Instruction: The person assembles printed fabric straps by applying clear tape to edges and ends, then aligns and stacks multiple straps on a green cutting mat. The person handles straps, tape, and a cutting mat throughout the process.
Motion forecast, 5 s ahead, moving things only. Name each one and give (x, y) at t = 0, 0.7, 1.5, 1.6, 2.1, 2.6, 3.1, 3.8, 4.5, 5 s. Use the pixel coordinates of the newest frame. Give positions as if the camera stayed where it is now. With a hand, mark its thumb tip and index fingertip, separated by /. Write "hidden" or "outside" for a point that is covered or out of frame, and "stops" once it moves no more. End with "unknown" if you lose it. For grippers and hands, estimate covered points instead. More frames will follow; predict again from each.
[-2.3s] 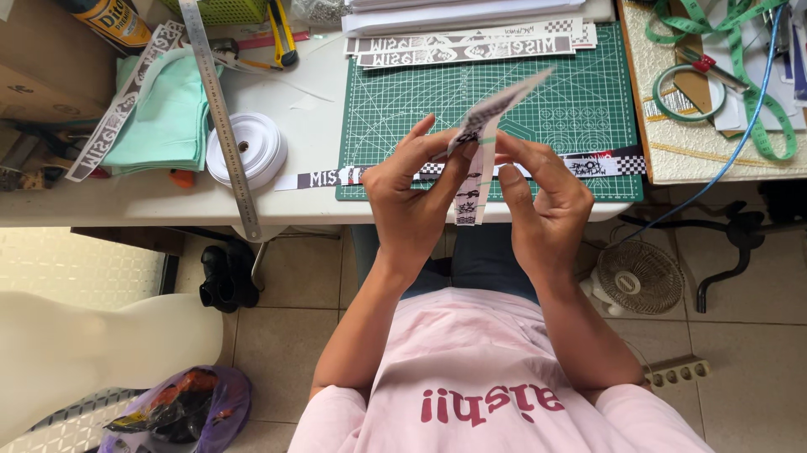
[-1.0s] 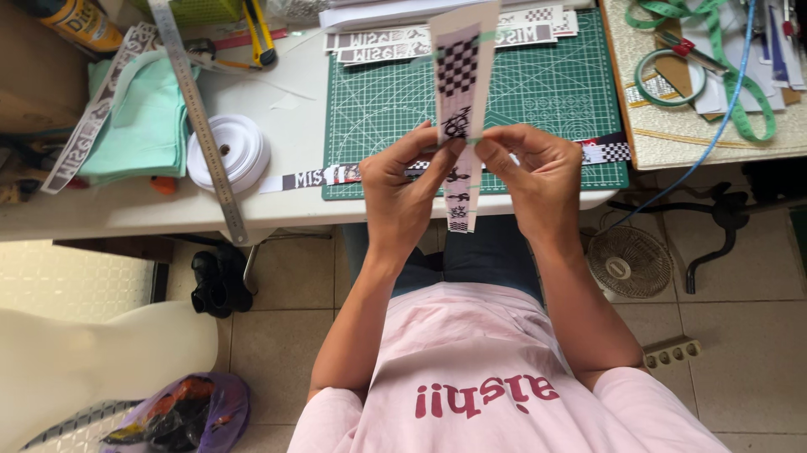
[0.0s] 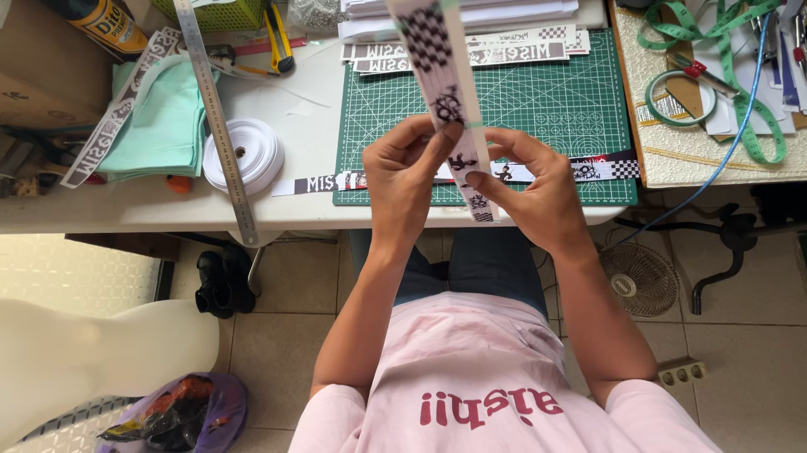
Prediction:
white checkered strap taped to paper backing: (454, 132) (471, 203) (475, 214) (482, 208) (489, 211) (489, 211) (491, 211) stops
left hand: (452, 135)/(456, 124) (435, 270)/(434, 255) (470, 254)/(480, 258) (474, 255)/(486, 258) (484, 255)/(497, 263) (496, 254)/(501, 258) (500, 256)/(502, 254) stops
right hand: (468, 181)/(475, 136) (472, 191)/(459, 187) (465, 197)/(454, 186) (504, 195)/(491, 187) (507, 260)/(519, 240) (514, 260)/(521, 250) (512, 261)/(513, 252) (512, 256)/(512, 249) (510, 254)/(510, 256) (508, 257)/(505, 259)

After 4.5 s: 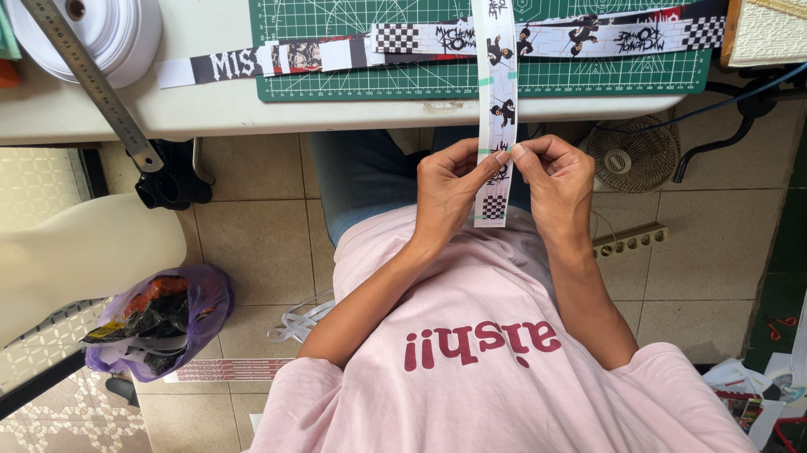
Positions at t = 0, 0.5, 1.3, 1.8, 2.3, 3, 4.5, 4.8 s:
white checkered strap taped to paper backing: (497, 83) (500, 83) (497, 68) (498, 45) (509, 19) (506, 41) stops
left hand: (505, 158)/(505, 143) (501, 156)/(505, 142) (488, 136)/(498, 138) (488, 106)/(502, 114) (464, 135)/(487, 143) (503, 170)/(505, 165) (505, 177)/(505, 166) (502, 178)/(503, 164)
right hand: (515, 148)/(513, 150) (511, 153)/(506, 154) (508, 141)/(507, 144) (549, 133)/(526, 135) (512, 136)/(508, 139) (545, 182)/(549, 161) (522, 182)/(523, 174) (517, 182)/(519, 173)

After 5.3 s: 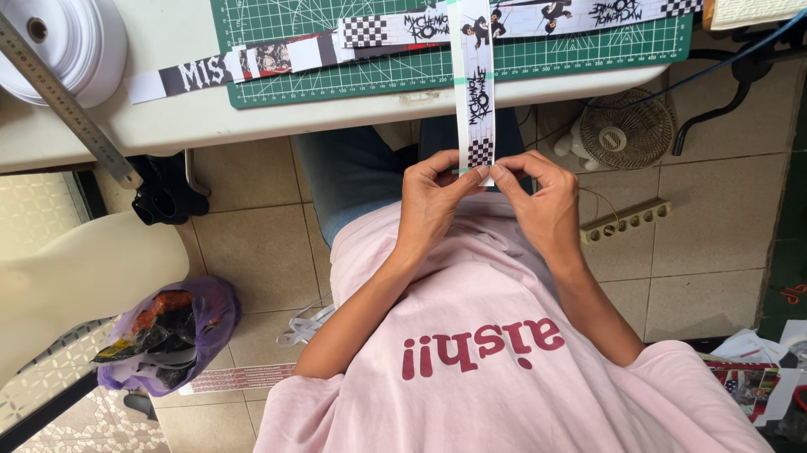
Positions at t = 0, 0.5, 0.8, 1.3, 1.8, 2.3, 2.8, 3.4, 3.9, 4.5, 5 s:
left hand: (483, 172)/(483, 159) (479, 167)/(481, 153) (481, 172)/(485, 156) (465, 174)/(469, 167) (464, 179)/(468, 168) (457, 184)/(459, 169) (440, 199)/(436, 181) (432, 192)/(430, 175) (432, 191)/(434, 178) (434, 186)/(435, 178) (433, 181)/(439, 180)
right hand: (493, 171)/(494, 167) (497, 167)/(494, 165) (493, 166)/(491, 166) (489, 172)/(488, 169) (487, 172)/(484, 170) (480, 176)/(477, 173) (462, 181)/(463, 188) stops

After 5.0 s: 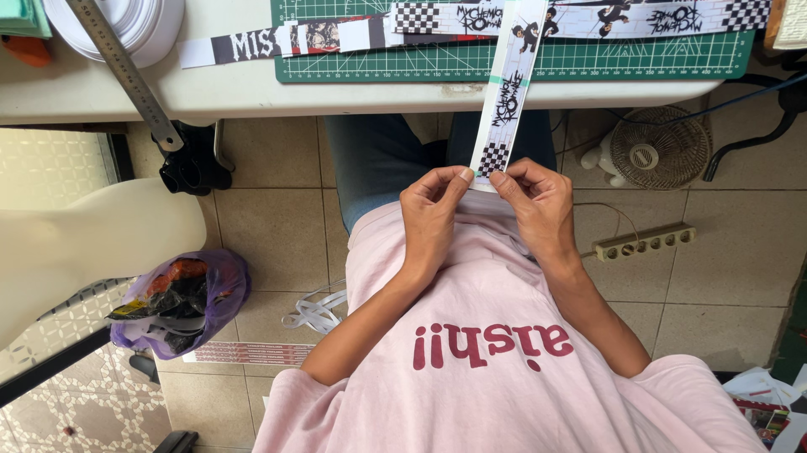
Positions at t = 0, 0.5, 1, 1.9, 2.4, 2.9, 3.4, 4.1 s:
white checkered strap taped to paper backing: (522, 31) (526, 20) (529, 7) (520, 3) (519, 3) (525, 10) (525, 10) (511, 125)
left hand: (468, 173)/(473, 173) (480, 178)/(482, 178) (479, 178)/(482, 184) (478, 174)/(483, 183) (476, 178)/(482, 184) (478, 178)/(483, 187) (482, 184)/(489, 190) (496, 97)/(517, 104)
right hand: (492, 178)/(492, 182) (503, 179)/(497, 187) (504, 181)/(500, 190) (505, 175)/(501, 185) (507, 177)/(501, 189) (510, 183)/(503, 191) (519, 159)/(503, 156) (551, 232)/(543, 219)

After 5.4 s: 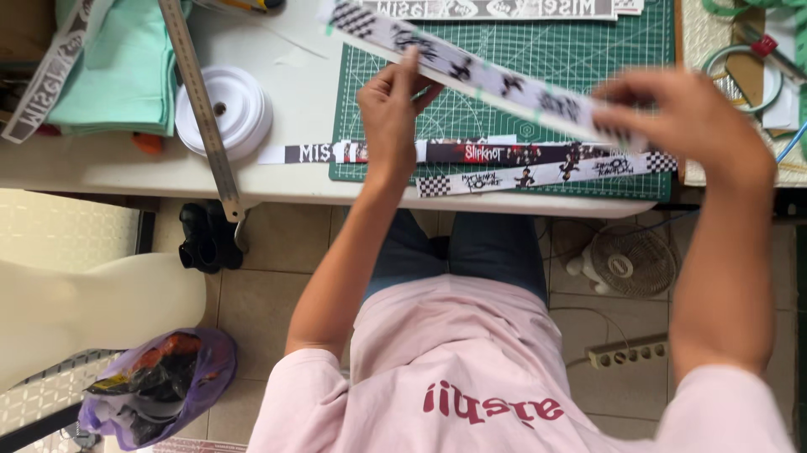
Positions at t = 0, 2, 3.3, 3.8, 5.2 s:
white checkered strap taped to paper backing: (485, 78) (471, 29) (480, 46) stops
black Misery strap: (313, 154) (313, 154) (313, 154) (446, 141) (468, 95)
left hand: (411, 53)/(435, 70) (435, 29)/(430, 12) (418, 32)/(406, 25) (436, 153)/(430, 126) (452, 107)/(446, 101)
right hand: (603, 118)/(595, 103) (594, 76)/(598, 52) (602, 175)/(605, 141) (548, 139)/(548, 125) (569, 65)/(570, 48)

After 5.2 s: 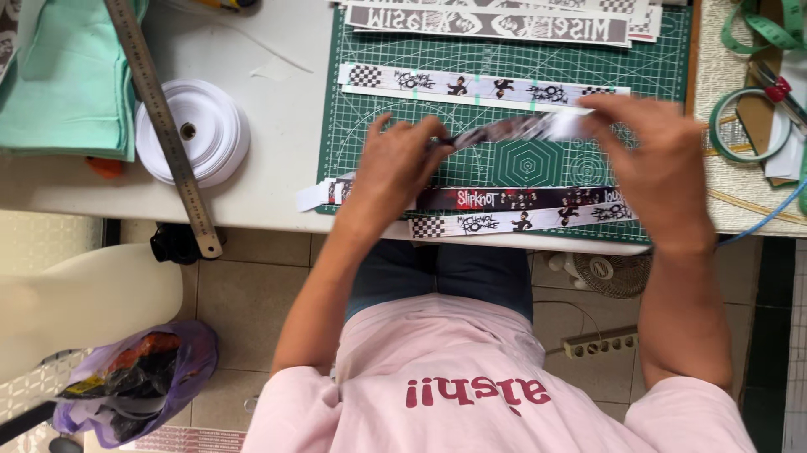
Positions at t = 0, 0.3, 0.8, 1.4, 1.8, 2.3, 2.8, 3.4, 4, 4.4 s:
black Misery strap: (467, 136) (520, 126) (517, 138) (510, 145) (511, 141) (510, 145) (514, 146) (511, 141) (513, 145) (511, 148)
paper strip with mirrored Misery print: (487, 23) (487, 23) (487, 23) (494, 20) (486, 18) (495, 2) hidden hidden (521, 8) (507, 22)
left hand: (449, 149)/(442, 140) (394, 130)/(383, 123) (371, 122)/(358, 128) (362, 108)/(354, 112) (357, 108)/(351, 115) (362, 108)/(354, 117) (361, 108)/(354, 116) (356, 104)/(351, 112) (356, 116)/(352, 120) (356, 119)/(351, 122)
right hand: (580, 123)/(583, 104) (688, 111)/(692, 105) (646, 131)/(651, 116) (632, 34)/(633, 16) (613, 33)/(624, 16) (622, 21)/(643, 6) unknown

